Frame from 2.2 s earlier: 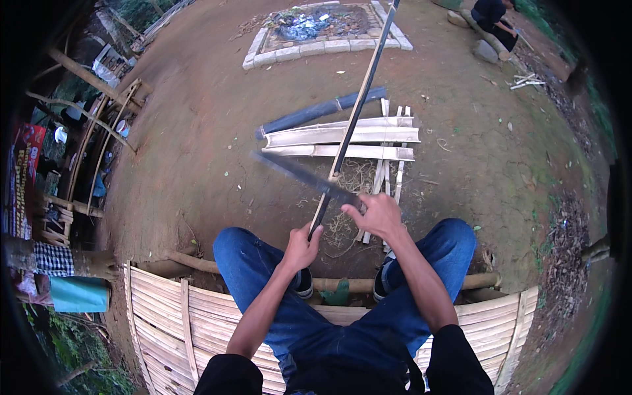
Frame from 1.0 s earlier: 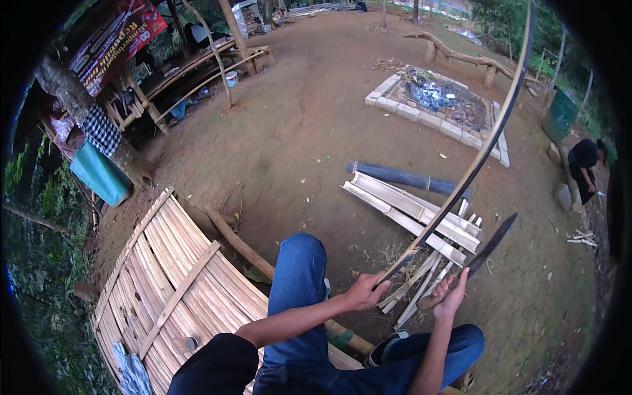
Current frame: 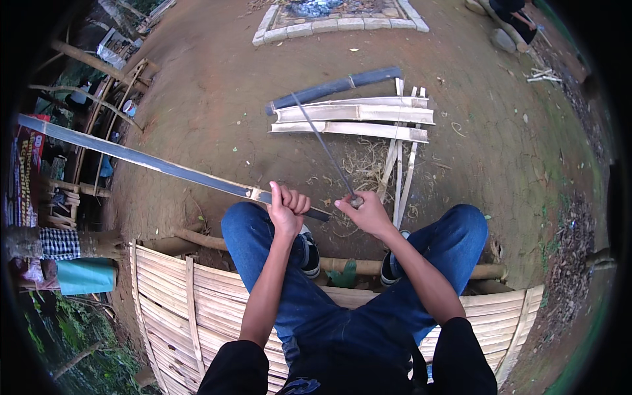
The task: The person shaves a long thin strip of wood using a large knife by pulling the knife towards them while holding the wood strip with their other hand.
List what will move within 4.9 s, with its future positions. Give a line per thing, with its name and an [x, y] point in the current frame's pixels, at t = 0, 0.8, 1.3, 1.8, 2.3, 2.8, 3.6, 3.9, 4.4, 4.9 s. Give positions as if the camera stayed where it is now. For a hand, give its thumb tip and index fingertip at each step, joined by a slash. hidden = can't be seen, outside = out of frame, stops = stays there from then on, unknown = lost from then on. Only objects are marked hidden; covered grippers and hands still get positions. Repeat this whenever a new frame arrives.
long dark bamboo strip: [163, 166] [207, 174] [200, 151] [197, 145] [242, 143] [285, 123] [295, 137] [300, 156] [308, 170] [317, 192]
large knife with wooden handle: [331, 158] [332, 157] [296, 180] [288, 196] [298, 193] [388, 151] [334, 169] [322, 173] [302, 186] [328, 163]
left hand: [268, 181]/[284, 206] [258, 178]/[270, 199] [270, 175]/[283, 198] [272, 177]/[288, 194] [279, 175]/[294, 195] [304, 175]/[311, 198] [305, 176]/[312, 198] [307, 178]/[312, 195] [319, 187]/[323, 197] [306, 203]/[321, 202]
right hand: [337, 203]/[347, 208] [332, 221]/[332, 218] [331, 224]/[335, 215] [335, 227]/[341, 219] [328, 235]/[331, 230] [365, 181]/[367, 187] [329, 221]/[336, 225] [325, 236]/[334, 232] [321, 247]/[328, 237] [324, 236]/[339, 236]

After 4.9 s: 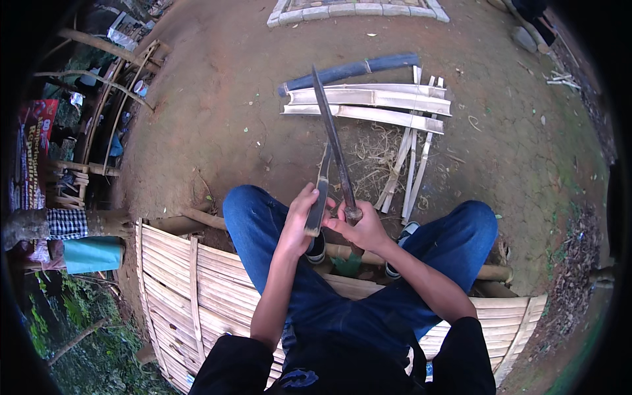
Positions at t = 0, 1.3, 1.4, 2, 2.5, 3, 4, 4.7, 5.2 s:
long dark bamboo strip: [323, 178] [324, 177] [324, 177] [323, 178] [323, 179] [323, 180] [322, 186] [313, 193] [314, 198]
large knife with wooden handle: [336, 148] [259, 244] [260, 241] [260, 242] [259, 239] [259, 236] [256, 243] [264, 258] [267, 261]
left hand: [310, 188]/[327, 187] [290, 193]/[317, 211] [287, 195]/[316, 212] [287, 198]/[315, 214] [291, 200]/[316, 215] [297, 208]/[315, 215] [247, 206]/[279, 192] [298, 208]/[315, 208] [298, 213]/[312, 214]
right hand: [327, 224]/[343, 224] [313, 270]/[330, 248] [312, 269]/[330, 249] [312, 270]/[330, 252] [314, 273]/[317, 256] [314, 271]/[313, 249] [310, 274]/[324, 259] [316, 281]/[332, 271] [318, 287]/[337, 283]

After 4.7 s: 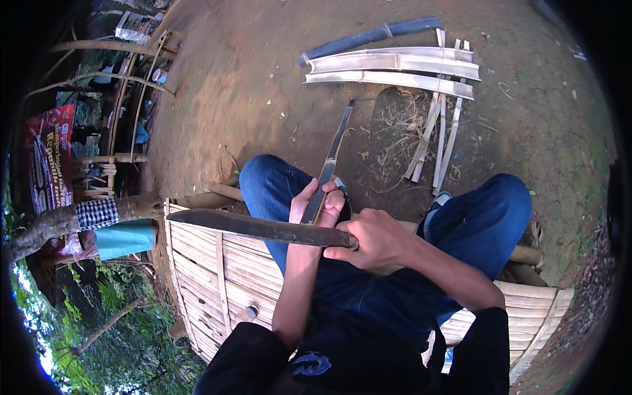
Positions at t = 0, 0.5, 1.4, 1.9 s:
right hand: [328, 256]/[349, 246] [331, 262]/[354, 259] stops

